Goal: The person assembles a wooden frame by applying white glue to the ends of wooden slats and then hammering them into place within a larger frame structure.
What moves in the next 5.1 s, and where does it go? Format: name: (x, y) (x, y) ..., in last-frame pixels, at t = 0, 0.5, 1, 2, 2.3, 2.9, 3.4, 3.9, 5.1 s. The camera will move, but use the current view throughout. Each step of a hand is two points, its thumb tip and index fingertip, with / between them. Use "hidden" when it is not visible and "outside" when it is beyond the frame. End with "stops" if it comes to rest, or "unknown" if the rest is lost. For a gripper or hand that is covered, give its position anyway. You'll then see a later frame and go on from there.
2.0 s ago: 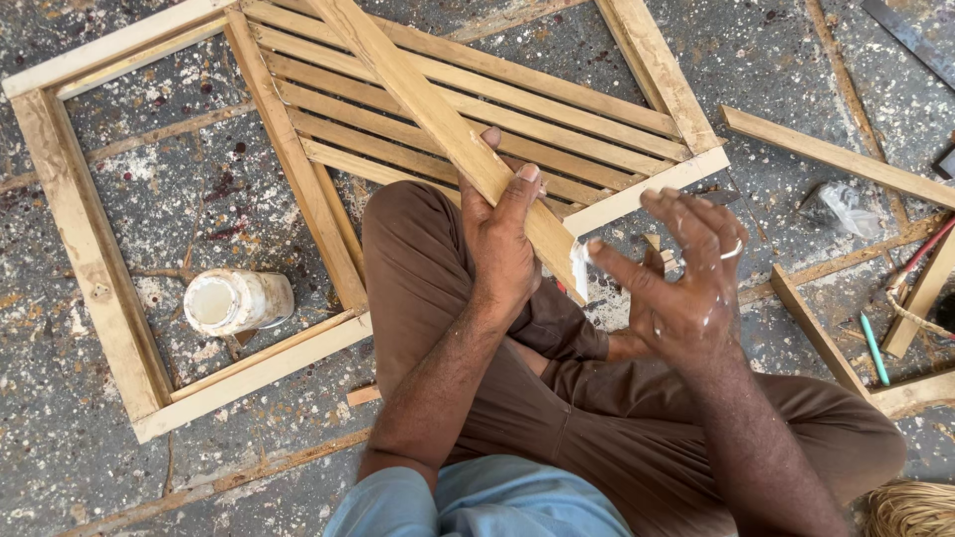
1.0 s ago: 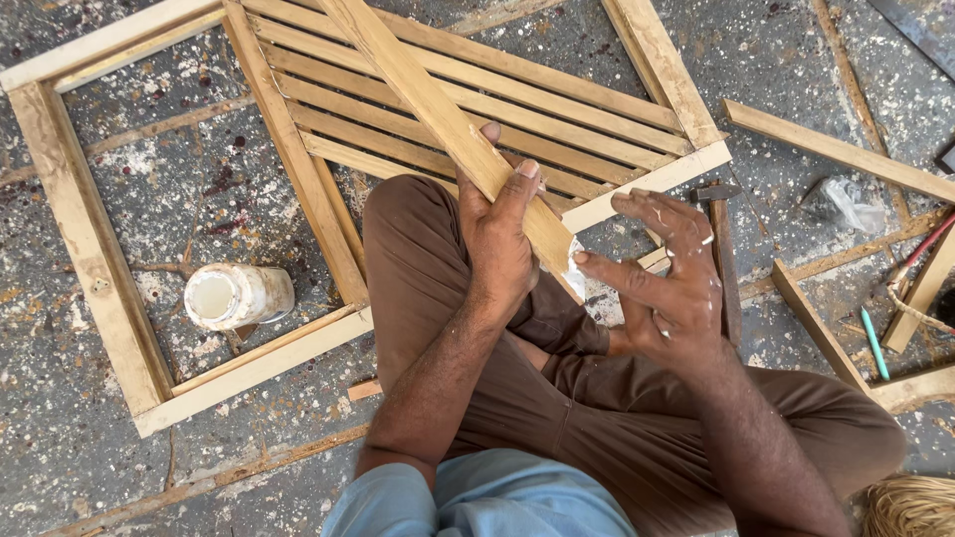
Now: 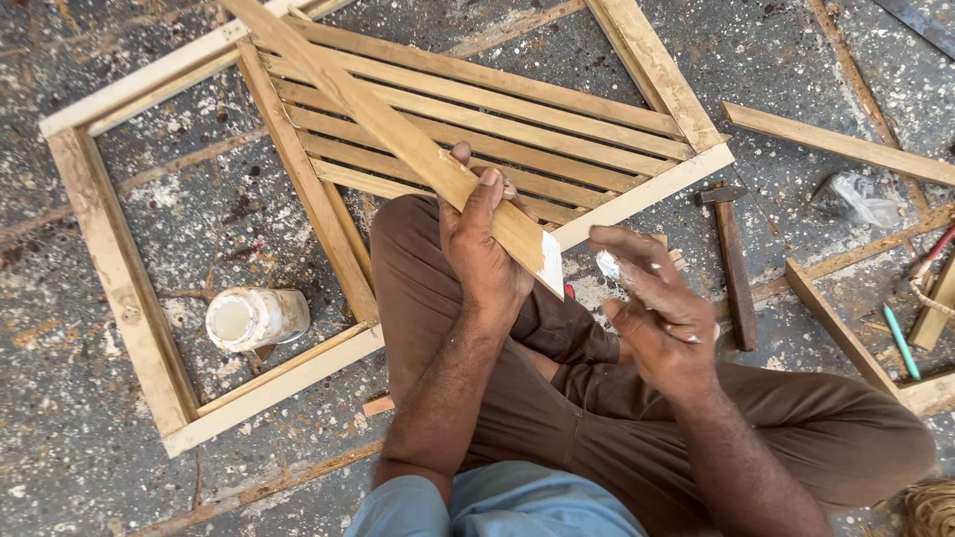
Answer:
wooden slat with angled ends: (395, 134) (385, 162) (394, 169) (411, 171) (423, 168) (424, 162) (430, 142) (418, 155) (436, 158)
left hand: (489, 179)/(468, 148) (463, 184)/(446, 144) (459, 185)/(447, 151) (470, 189)/(463, 154) (477, 193)/(475, 159) (484, 195)/(479, 160) (514, 198)/(491, 154) (485, 193)/(475, 155) (491, 193)/(488, 156)
right hand: (598, 309)/(623, 272) (529, 340)/(574, 256) (609, 289)/(575, 265) (563, 317)/(539, 325) (580, 267)/(545, 257) (595, 258)/(552, 235) (628, 292)/(564, 293) (566, 326)/(581, 307) (576, 303)/(557, 295)

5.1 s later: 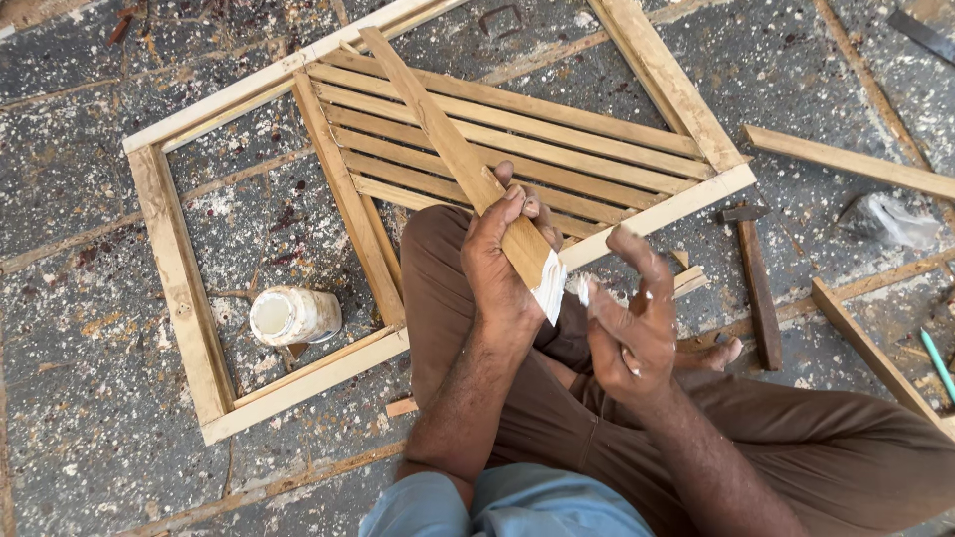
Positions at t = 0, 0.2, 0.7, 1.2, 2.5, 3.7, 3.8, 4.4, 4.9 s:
wooden slat with angled ends: (464, 164) (467, 165) (468, 169) (446, 171) (443, 161) (432, 177) (433, 175) (449, 141) (506, 114)
left hand: (513, 195)/(511, 164) (511, 198)/(513, 166) (507, 199)/(508, 168) (486, 206)/(486, 179) (495, 203)/(495, 174) (478, 194)/(474, 168) (482, 198)/(478, 172) (530, 193)/(512, 166) (571, 148)/(561, 136)
right hand: (591, 301)/(571, 289) (558, 335)/(533, 342) (568, 322)/(594, 299) (678, 227)/(694, 183) (703, 217)/(688, 200) (579, 311)/(562, 292) (574, 307)/(545, 297) (627, 234)/(628, 180) (673, 237)/(686, 195)

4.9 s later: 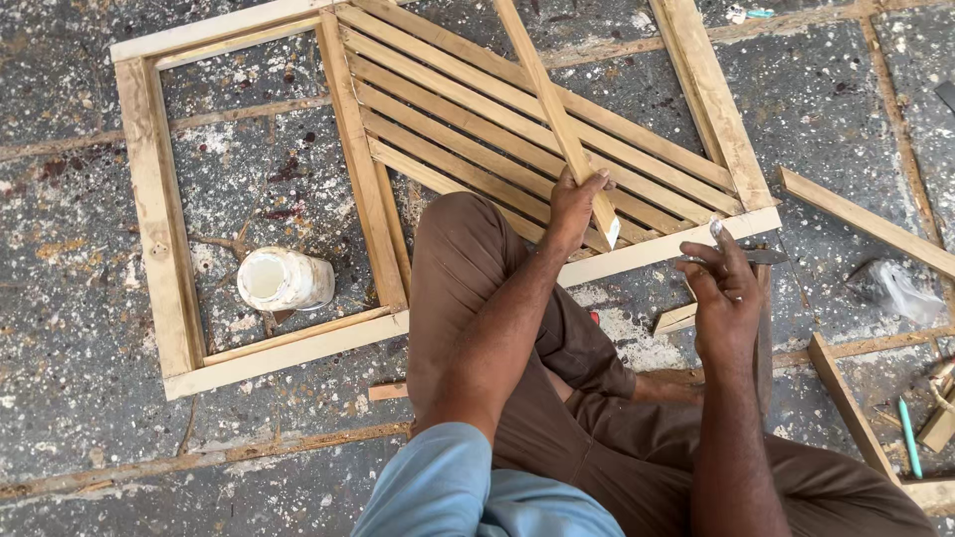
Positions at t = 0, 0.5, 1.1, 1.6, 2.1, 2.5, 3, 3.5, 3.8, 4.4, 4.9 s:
wooden slat with angled ends: (549, 107) (553, 140) (561, 152) (561, 152) (561, 152) (561, 152) (561, 152) (561, 152) (561, 152) (561, 152) hidden
white glue jar: (285, 280) (285, 280) (284, 267) (353, 245) (389, 237) (394, 226) (412, 232) (414, 229) (423, 233) (415, 229) (336, 228)
left hand: (612, 159)/(602, 142) (619, 181)/(569, 151) (334, 264)/(231, 267) (397, 267)/(369, 243) (423, 279)/(423, 248) (437, 260)/(415, 227) (444, 263)/(435, 234) (456, 266)/(430, 224) (449, 267)/(451, 238) (456, 267)/(417, 217) (381, 242)/(280, 207)
right hand: (697, 271)/(719, 230) (708, 280)/(723, 241) (594, 277)/(592, 239) (458, 297)/(427, 268) (473, 297)/(493, 298) (470, 294)/(459, 262) (468, 298)/(476, 287) (480, 288)/(475, 259) (481, 303)/(502, 295) (508, 276)/(486, 247) (576, 257)/(576, 228)

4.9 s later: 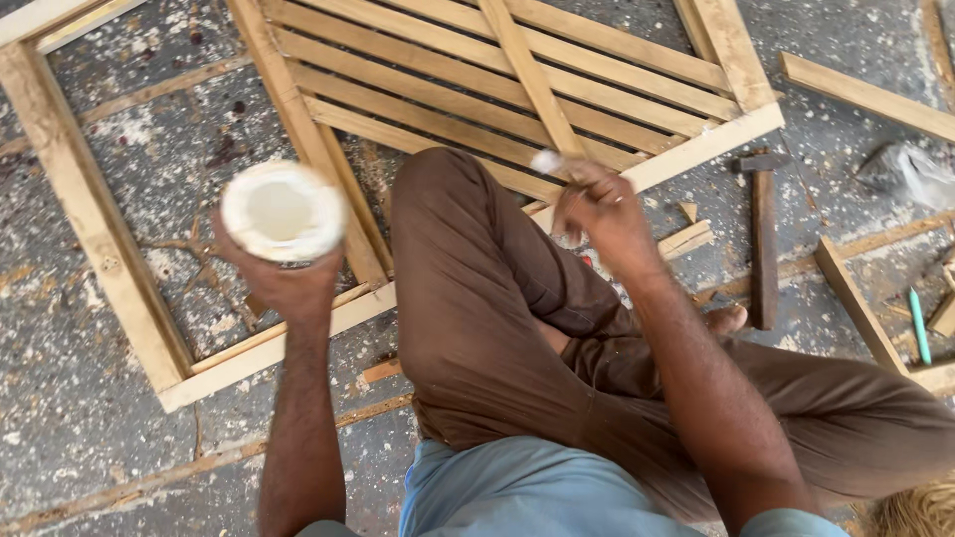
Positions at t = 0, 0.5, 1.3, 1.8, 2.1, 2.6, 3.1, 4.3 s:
wooden slat with angled ends: hidden hidden (473, 46) (489, 62) (487, 64) (494, 59) (504, 64) (487, 54)
white glue jar: (284, 218) (250, 267) stops
left hand: (340, 221)/(211, 206) (291, 273)/(192, 308) (488, 47)/(514, 27) (492, 42)/(521, 22) (480, 34)/(514, 11) (494, 37)/(527, 12) (505, 49)/(541, 23) (529, 61)/(541, 25)
right hand: (557, 202)/(553, 168) (567, 176)/(590, 107) (645, 202)/(683, 122) (592, 255)/(684, 210) (630, 250)/(633, 255) (645, 258)/(640, 276) (667, 185)/(640, 168) (739, 177)/(685, 165)

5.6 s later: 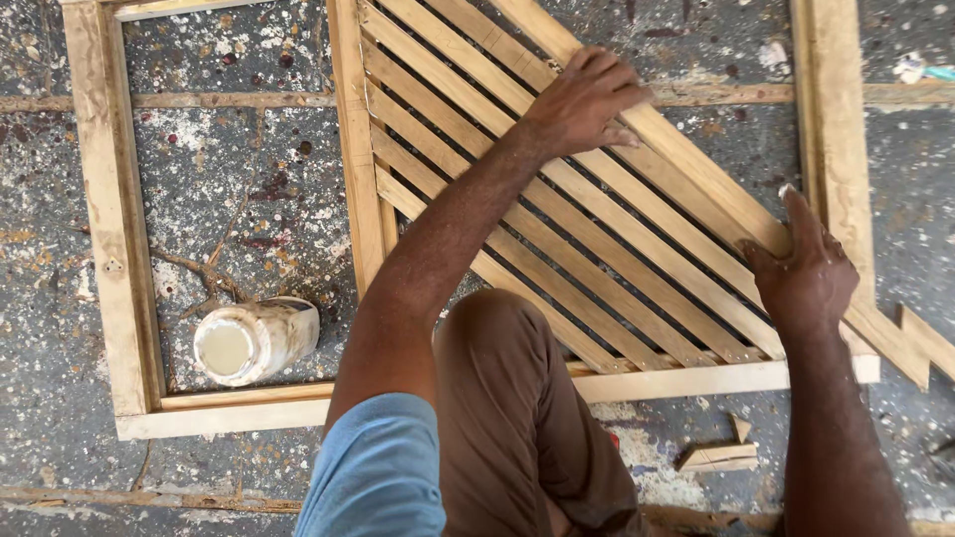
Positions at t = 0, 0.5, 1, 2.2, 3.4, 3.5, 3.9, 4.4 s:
wooden slat with angled ends: (701, 172) (674, 144) (658, 134) (660, 146) (652, 141) (652, 143) (657, 139) (646, 139)
small triangular wood piece: (740, 428) (740, 428) (740, 428) (740, 428) (851, 324) (809, 302) (834, 306) (870, 312)
left hand: (643, 151)/(674, 81) (614, 109)/(630, 44) (650, 145)/(661, 71) (625, 147)/(633, 118) (634, 135)/(633, 108) (629, 133)/(627, 101) (635, 132)/(633, 102) (633, 145)/(633, 117)
right hand: (739, 247)/(794, 194) (694, 202)/(741, 139) (679, 182)/(727, 122) (819, 422)/(827, 407) (823, 332)/(846, 316) (786, 330)/(793, 308) (788, 296)/(794, 273) (841, 327)/(896, 317)

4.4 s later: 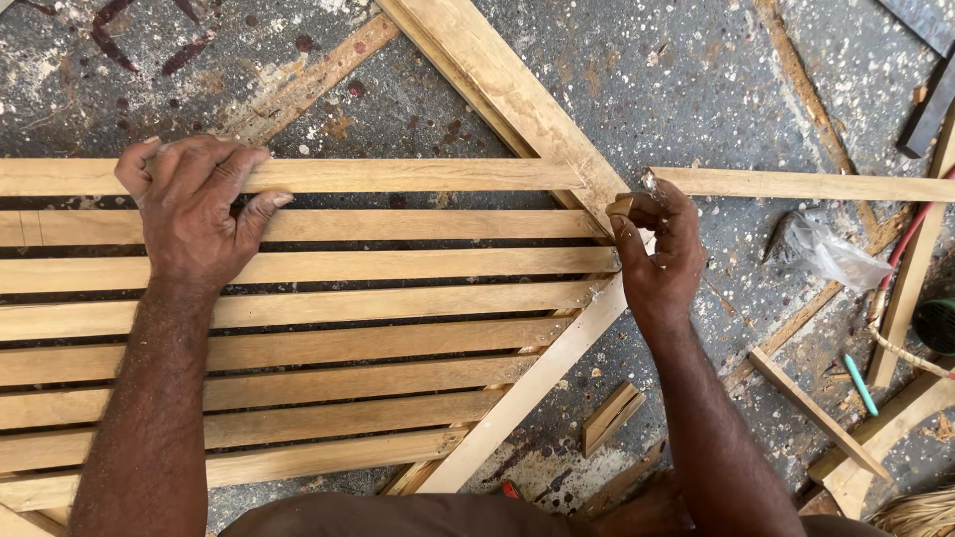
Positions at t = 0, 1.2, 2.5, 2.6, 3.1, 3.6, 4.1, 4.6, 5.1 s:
wooden slat with angled ends: (298, 176) (269, 182) (265, 182) (261, 179) (255, 181) (255, 180) (250, 181) (250, 181) (240, 182)
small triangular wood piece: (624, 207) (606, 201) (597, 178) (594, 188) (565, 200) stops
left hand: (285, 197)/(263, 162) (472, 205)/(464, 144) (485, 196)/(468, 152) (486, 194)/(467, 151) (486, 197)/(469, 151) stops
right hand: (621, 219)/(652, 185) (603, 210)/(631, 180) (594, 185)/(599, 170) (599, 191)/(607, 177) (562, 197)/(583, 187) (583, 196)/(594, 172) (568, 197)/(572, 182) (575, 204)/(587, 165) (588, 178)/(552, 170)

